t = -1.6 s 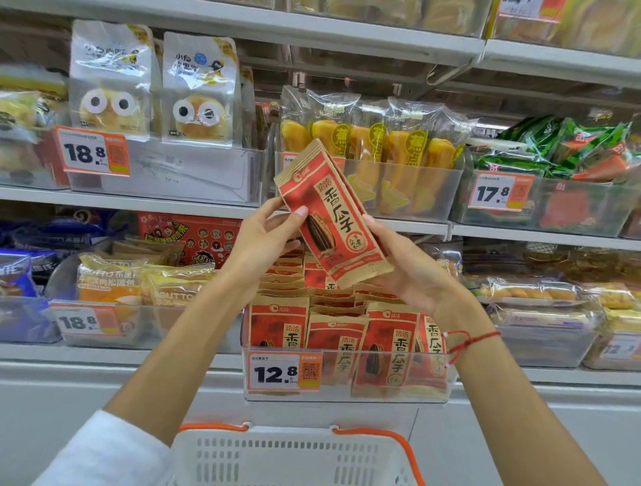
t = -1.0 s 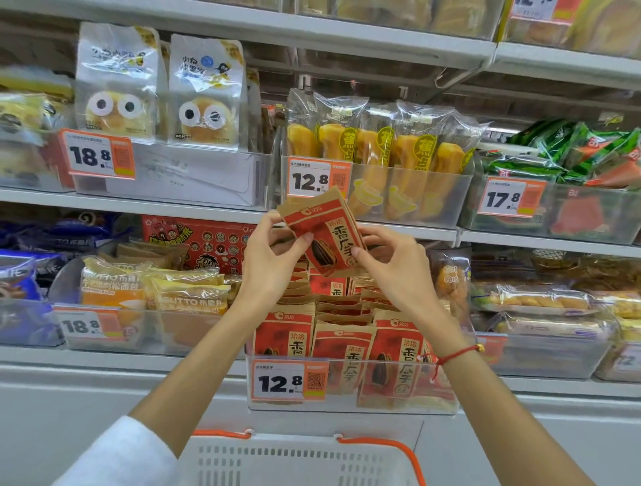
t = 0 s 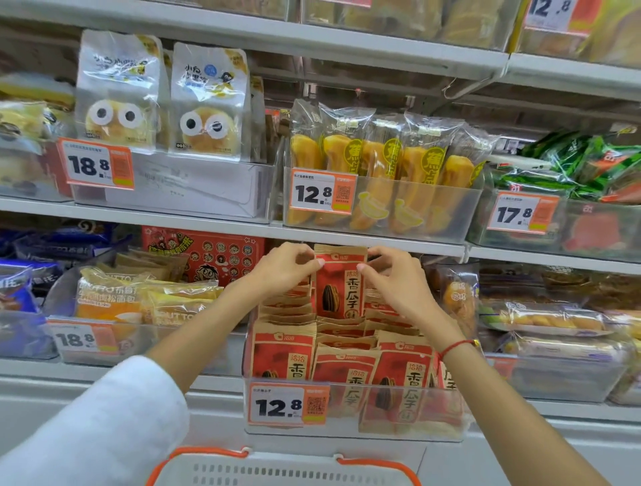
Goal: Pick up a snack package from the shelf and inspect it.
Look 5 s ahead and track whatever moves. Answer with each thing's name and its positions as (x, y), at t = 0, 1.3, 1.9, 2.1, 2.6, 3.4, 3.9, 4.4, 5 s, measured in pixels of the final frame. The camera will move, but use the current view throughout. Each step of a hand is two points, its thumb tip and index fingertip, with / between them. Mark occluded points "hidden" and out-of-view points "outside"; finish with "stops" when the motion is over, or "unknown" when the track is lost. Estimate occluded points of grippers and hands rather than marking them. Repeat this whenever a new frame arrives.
red sunflower seed packet: (340, 285) (335, 313) hidden hidden hidden hidden hidden hidden hidden
red sunflower seed packet: hidden (330, 293) (335, 278) (342, 255) (323, 254) (346, 274) (336, 241) (326, 227) (326, 245)
left hand: (325, 262)/(321, 266) (319, 283)/(319, 273) (330, 271)/(328, 259) (335, 242)/(336, 233) (307, 235)/(309, 223) (331, 270)/(333, 248) (316, 246)/(313, 230) (320, 235)/(313, 221) (339, 242)/(331, 229)
right hand: (356, 264)/(360, 260) (341, 283)/(338, 277) (352, 253)/(351, 252) (369, 238)/(372, 223) (339, 251)/(341, 240) (373, 239)/(369, 240) (351, 260)/(351, 242) (341, 257)/(351, 240) (327, 293)/(328, 264)

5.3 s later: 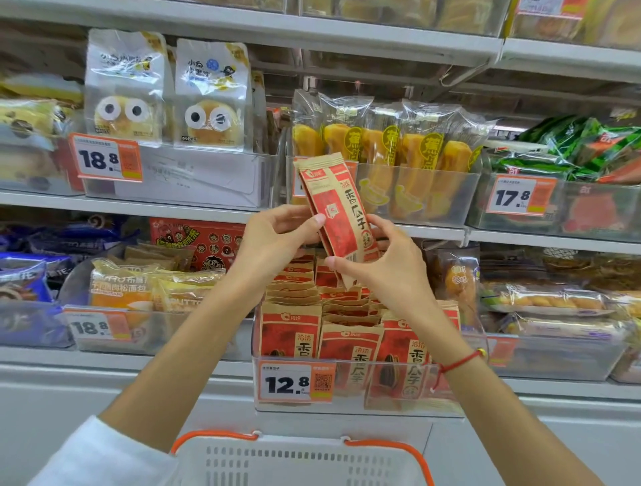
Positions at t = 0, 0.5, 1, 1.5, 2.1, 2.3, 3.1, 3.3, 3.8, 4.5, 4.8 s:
red sunflower seed packet: (339, 215) (348, 238) (351, 244) (326, 213) (335, 216) (341, 223) (336, 209) (339, 216) (319, 235) (317, 246) (335, 258)
left hand: (326, 219)/(323, 209) (322, 232)/(331, 221) (333, 229)/(334, 216) (303, 207)/(299, 196) (316, 193)/(322, 200) (314, 214)/(322, 211) (322, 209)/(322, 199) (315, 214)/(313, 197) (298, 231)/(295, 225) (297, 231)/(296, 228) (316, 242)/(313, 241)
right hand: (324, 258)/(363, 212) (366, 215)/(376, 200) (373, 210)/(380, 199) (357, 226)/(359, 209) (340, 239)/(348, 218) (366, 232)/(337, 235) (371, 219)/(371, 205) (371, 223)/(371, 210) (339, 239)/(342, 233) (331, 255)/(337, 251) (343, 243)/(348, 237)

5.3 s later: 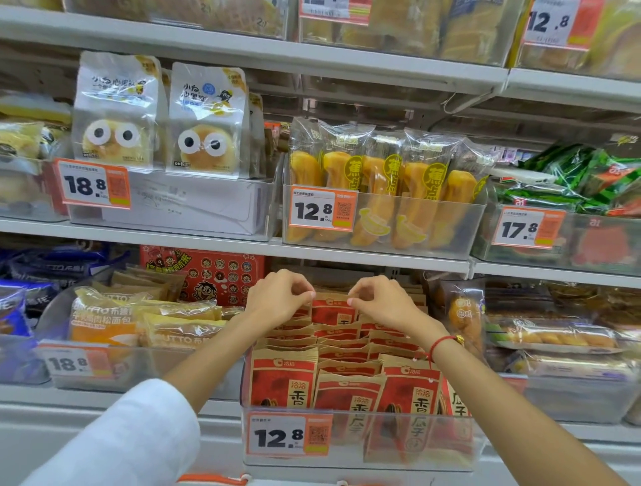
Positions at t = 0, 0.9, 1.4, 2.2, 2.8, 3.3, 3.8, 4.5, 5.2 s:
red sunflower seed packet: hidden hidden (332, 300) (338, 285) (331, 274) (336, 292) (333, 294) (327, 262) (325, 278)
left hand: (317, 291)/(316, 293) (317, 296)/(320, 287) (317, 294)/(317, 295) (323, 275)/(322, 271) (315, 261)/(316, 248) (321, 280)/(326, 265) (318, 292)/(321, 276) (312, 270)/(309, 254) (336, 273)/(314, 245)
right hand: (345, 299)/(344, 299) (342, 318)/(343, 319) (345, 303)/(345, 297) (363, 253)/(360, 253) (347, 269)/(349, 267) (363, 258)/(357, 257) (356, 266)/(353, 262) (347, 293)/(349, 271) (324, 307)/(331, 280)

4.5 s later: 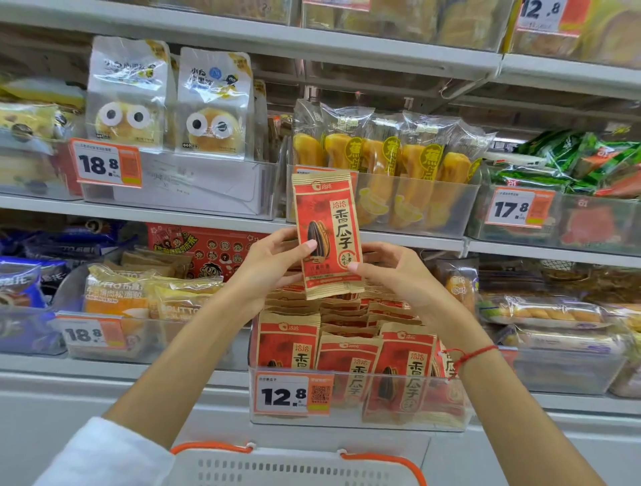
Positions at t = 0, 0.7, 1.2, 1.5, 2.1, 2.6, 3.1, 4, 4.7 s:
red sunflower seed packet: (329, 234) (327, 246) (339, 252) (353, 238) (345, 244) (369, 255) (336, 217) (351, 232) (343, 228)
left hand: (314, 241)/(312, 229) (338, 239)/(317, 218) (345, 242)/(340, 226) (346, 243)/(338, 235) (327, 247)/(323, 225) (347, 254)/(349, 228) (323, 229)/(312, 202) (317, 231)/(321, 229) (334, 239)/(323, 225)
right hand: (347, 263)/(349, 245) (326, 271)/(332, 250) (331, 275)/(337, 242) (331, 269)/(377, 227) (352, 248)/(368, 238) (397, 215)/(403, 204) (361, 240)/(369, 214) (365, 247)/(343, 252) (365, 237)/(369, 218)

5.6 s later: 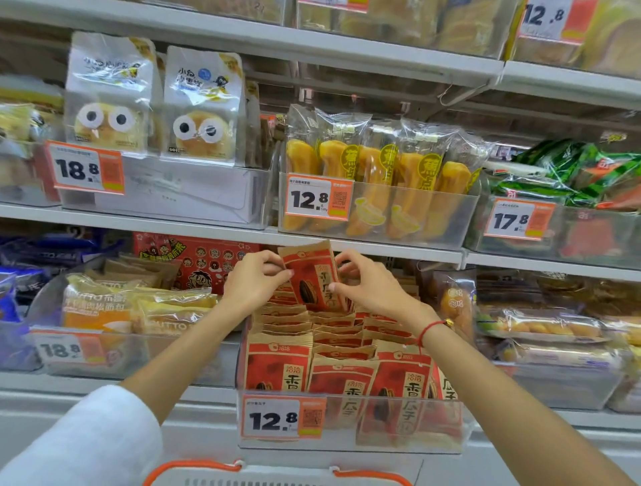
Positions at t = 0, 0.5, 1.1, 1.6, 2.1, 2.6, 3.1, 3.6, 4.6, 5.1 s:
red sunflower seed packet: (316, 279) (328, 290) (324, 299) (326, 311) (327, 315) hidden hidden hidden hidden hidden
red sunflower seed packet: hidden hidden hidden hidden hidden (329, 295) (332, 276) (340, 255) (352, 275) (339, 260)
left hand: (296, 268)/(290, 265) (312, 271)/(307, 270) (306, 286)/(303, 287) (316, 292)/(316, 290) (314, 273)/(313, 273) (316, 291)/(314, 281) (319, 257)/(322, 254) (319, 252)/(316, 231) (335, 273)/(328, 266) (322, 263)/(314, 256)
right hand: (325, 283)/(330, 265) (344, 264)/(339, 258) (338, 269)/(333, 266) (337, 295)/(330, 293) (334, 285)/(333, 284) (338, 280)/(335, 281) (351, 250)/(351, 236) (349, 267)/(354, 250) (368, 252)/(365, 251) (355, 284)/(356, 260)

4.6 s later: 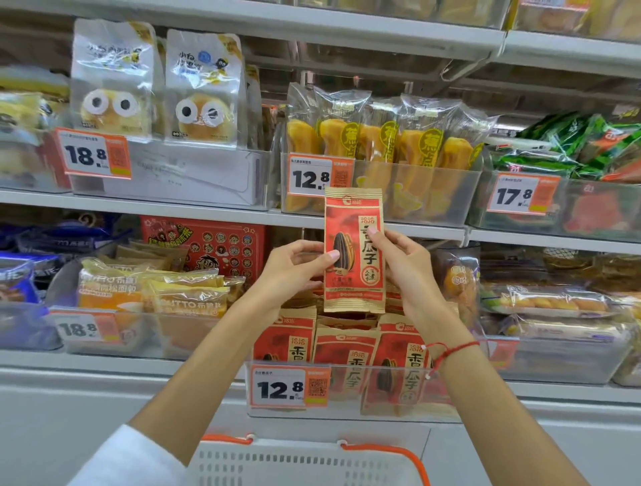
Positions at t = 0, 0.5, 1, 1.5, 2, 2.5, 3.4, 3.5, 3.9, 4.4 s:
red sunflower seed packet: (354, 251) (341, 236) (334, 232) (327, 230) (334, 226) (364, 261) (335, 217) (337, 216) (350, 219) (345, 232)
left hand: (337, 247)/(330, 242) (324, 238)/(317, 233) (333, 232)/(310, 219) (339, 220)/(333, 224) (321, 224)/(314, 218) (344, 249)/(344, 239) (315, 215)/(310, 199) (318, 213)/(313, 196) (333, 202)/(330, 197) (317, 217)/(314, 207)
right hand: (369, 228)/(367, 227) (357, 258)/(358, 236) (345, 253)/(357, 230) (324, 267)/(329, 251) (312, 272)/(358, 221) (386, 217)/(394, 205) (359, 232)/(366, 214) (360, 229)/(371, 208) (333, 252)/(363, 209) (376, 240)/(345, 247)

